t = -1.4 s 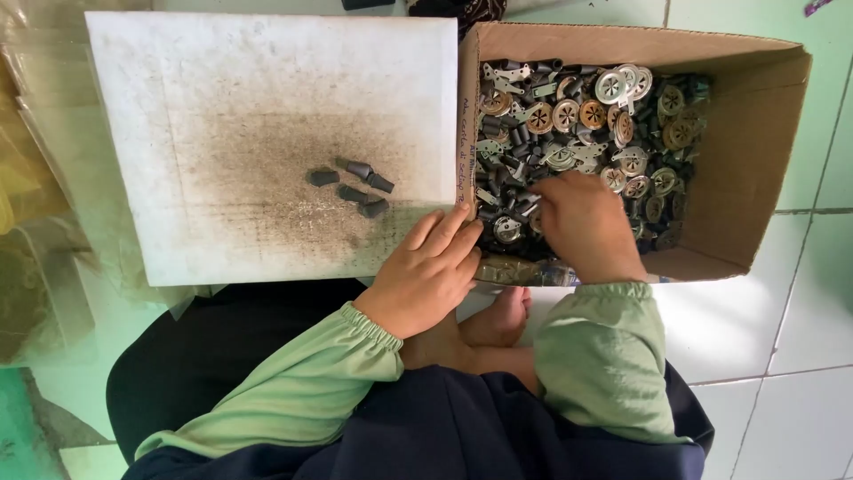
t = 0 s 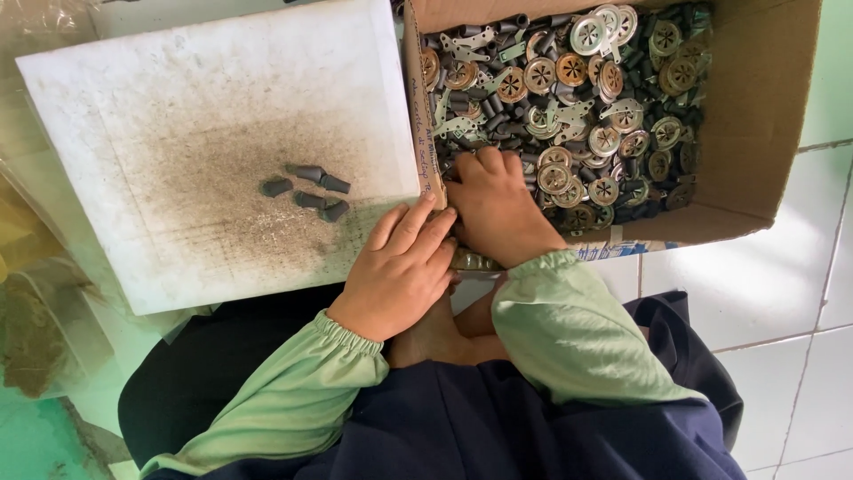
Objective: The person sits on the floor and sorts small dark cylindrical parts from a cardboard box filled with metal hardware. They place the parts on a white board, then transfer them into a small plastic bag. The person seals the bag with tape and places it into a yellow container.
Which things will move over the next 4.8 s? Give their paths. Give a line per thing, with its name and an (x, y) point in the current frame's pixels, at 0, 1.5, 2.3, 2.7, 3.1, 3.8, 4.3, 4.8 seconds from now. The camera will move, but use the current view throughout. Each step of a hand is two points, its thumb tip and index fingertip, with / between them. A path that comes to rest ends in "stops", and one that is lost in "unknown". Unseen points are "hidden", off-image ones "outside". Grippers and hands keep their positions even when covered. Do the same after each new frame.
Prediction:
small dark tapered cylindrical part: hidden hidden (506, 170) (419, 189) (306, 230) (281, 216) stops
left hand: (460, 264)/(451, 244) (461, 263)/(450, 236) (461, 265)/(452, 241) (363, 238)/(370, 225) (118, 239)/(144, 202) (449, 276)/(448, 269) (459, 267)/(449, 260) (458, 258)/(448, 246)
right hand: (455, 209)/(456, 196) (526, 172)/(512, 165) (518, 175)/(518, 159) (421, 196)/(426, 184) (306, 237)/(314, 231) (570, 191)/(571, 185) (487, 202)/(482, 165) (493, 198)/(491, 181)

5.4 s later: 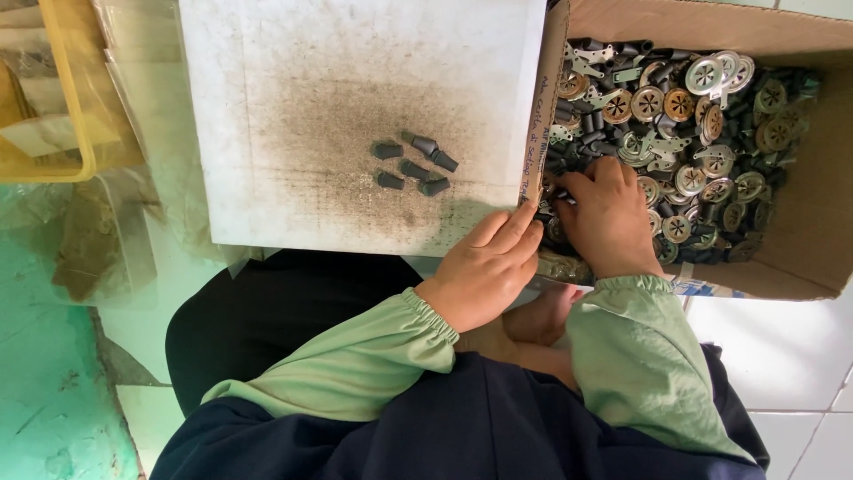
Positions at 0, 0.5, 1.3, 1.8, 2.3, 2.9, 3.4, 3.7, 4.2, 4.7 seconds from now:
small dark cylindrical part: (558, 192) (578, 190) (437, 196) (404, 193) stops
left hand: (538, 251)/(534, 246) (545, 257)/(537, 256) (279, 178)/(279, 159) (538, 276)/(530, 279) (547, 265)/(537, 256) (550, 267)/(540, 253) (561, 266)/(548, 252) (552, 279)/(540, 254) (544, 270)/(535, 253) (546, 269)/(540, 255)
right hand: (563, 204)/(564, 185) (574, 197)/(580, 185) (430, 221)/(432, 205) (646, 207)/(651, 192) (585, 196)/(593, 180) (553, 223)/(561, 194) (560, 192)/(567, 195) (604, 177)/(613, 159) (607, 164)/(607, 143) (579, 176)/(595, 162)

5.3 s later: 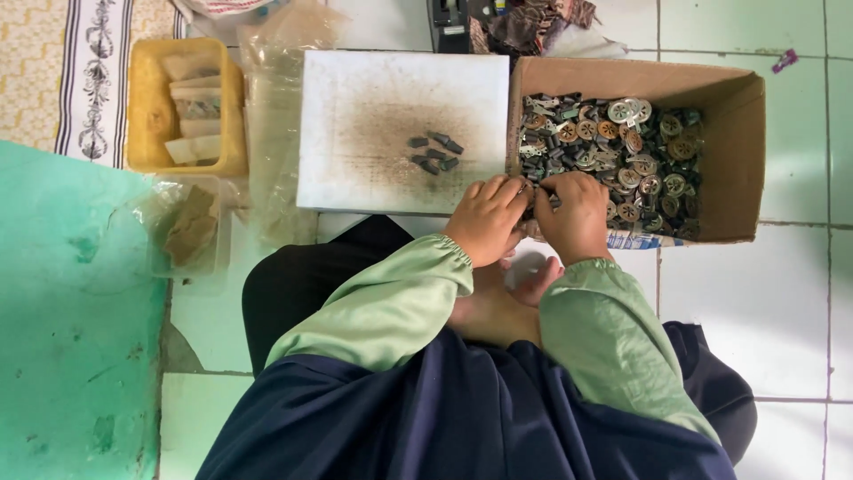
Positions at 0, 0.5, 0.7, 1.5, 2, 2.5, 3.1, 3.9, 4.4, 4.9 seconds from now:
small dark cylindrical part: (546, 191) (445, 176) stops
left hand: (524, 227)/(528, 193) (422, 225)/(420, 198) (444, 232)/(445, 207) (557, 196)/(562, 179) (578, 176)/(576, 167) (586, 199)/(585, 172) (550, 165)/(550, 162) (552, 189)/(572, 171) (558, 188)/(555, 161) (551, 164)/(546, 151)
right hand: (543, 192)/(545, 186) (451, 182)/(455, 176) (489, 209)/(491, 203) (643, 176)/(633, 160) (659, 162)/(654, 144) (667, 158)/(661, 143) stops

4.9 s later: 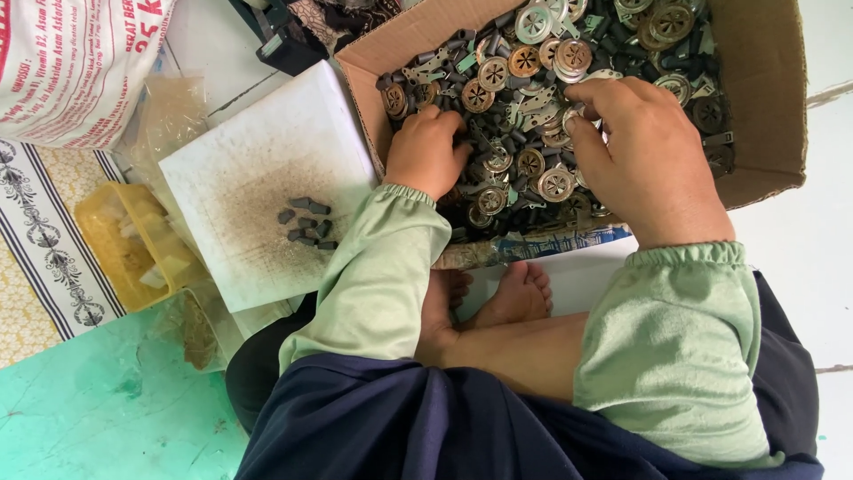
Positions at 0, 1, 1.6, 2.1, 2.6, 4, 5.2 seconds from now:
small dark tapered cylindrical part: (461, 137) (441, 171) (377, 271) (342, 238) (333, 237) stops
left hand: (467, 146)/(457, 129) (430, 176)/(434, 172) (356, 284)/(346, 272) (263, 251)/(261, 249) (448, 284)/(450, 273) (481, 296)/(483, 255) (475, 288)/(479, 251)
right hand: (580, 122)/(574, 92) (450, 196)/(448, 164) (370, 283)/(354, 278) (341, 245)/(334, 238) (508, 213)/(494, 197) (497, 167)/(481, 144) (478, 180)/(463, 166)

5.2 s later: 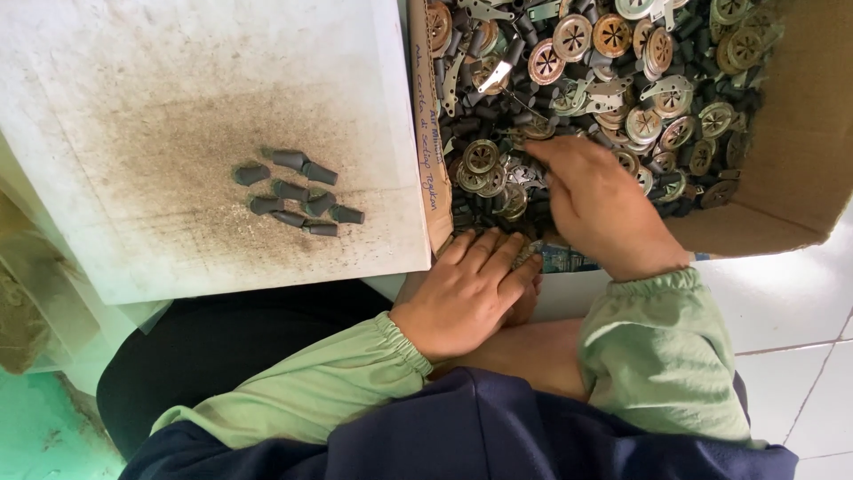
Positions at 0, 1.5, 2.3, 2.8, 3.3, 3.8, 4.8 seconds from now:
small dark cylindrical part: hidden hidden hidden hidden hidden (560, 179) (383, 262)
left hand: (520, 295)/(541, 256) (518, 301)/(532, 262) (515, 279)/(535, 255) (513, 292)/(532, 258) (511, 304)/(511, 292) (293, 356)/(284, 339) (279, 255)/(271, 240)
right hand: (555, 172)/(526, 147) (541, 180)/(520, 167) (599, 159)/(568, 141) (558, 192)/(557, 201) (550, 188)/(556, 198) (551, 194)/(571, 189) (378, 261)/(380, 255)

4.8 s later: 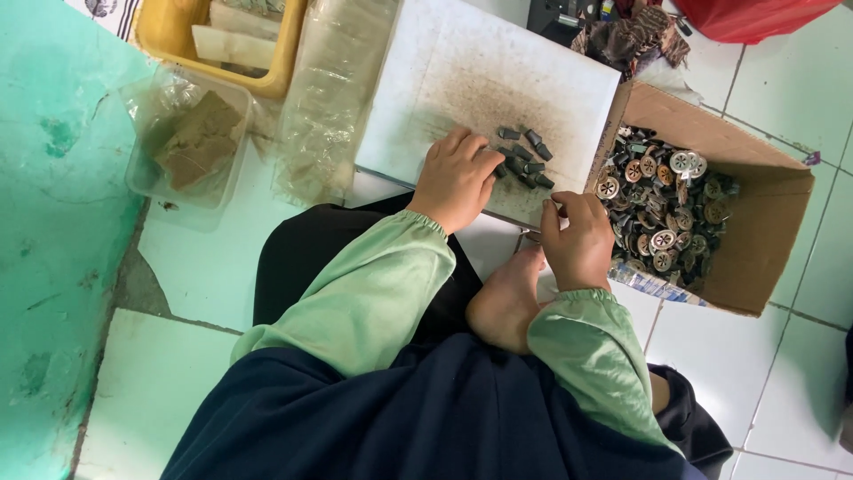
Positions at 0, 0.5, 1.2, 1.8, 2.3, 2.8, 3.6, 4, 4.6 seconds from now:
small dark cylindrical part: (554, 203) (534, 181) (554, 173) (558, 172) (552, 173) (549, 174) (553, 163) (549, 164) (539, 174)
left hand: (488, 176)/(495, 162) (510, 174)/(516, 174) (485, 146)/(500, 151) (481, 147)/(500, 149) (482, 149)/(503, 152) (476, 143)/(500, 127) (472, 148)/(490, 137) (490, 150)/(506, 143) (514, 243)/(508, 236)
right hand: (550, 202)/(557, 197) (528, 189)/(535, 179) (543, 188)/(558, 179) (540, 184)/(557, 162) (532, 186)/(547, 166) (550, 188)/(558, 175) (549, 180)/(560, 163) (550, 177)/(560, 165) (502, 232)/(513, 214)

